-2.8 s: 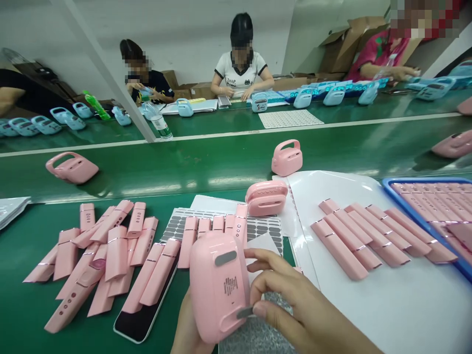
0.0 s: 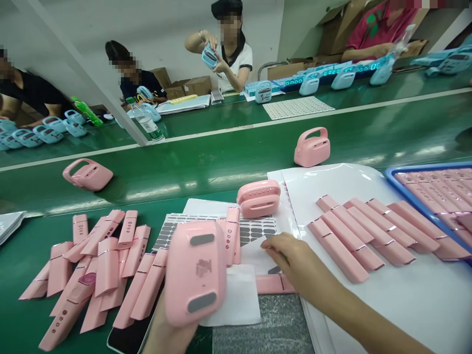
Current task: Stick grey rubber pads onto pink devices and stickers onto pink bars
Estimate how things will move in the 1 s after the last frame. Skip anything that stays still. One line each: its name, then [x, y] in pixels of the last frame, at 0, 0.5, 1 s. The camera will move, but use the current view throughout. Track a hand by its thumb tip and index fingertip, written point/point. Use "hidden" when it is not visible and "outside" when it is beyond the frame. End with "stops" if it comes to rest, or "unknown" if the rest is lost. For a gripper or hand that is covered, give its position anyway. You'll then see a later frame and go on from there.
pink handled device: [195, 272] [198, 167] hidden
left hand: [186, 264]/[186, 246] [187, 161]/[186, 159] unknown
right hand: [269, 252]/[258, 259] [279, 262]/[280, 278] [279, 267]/[279, 272]

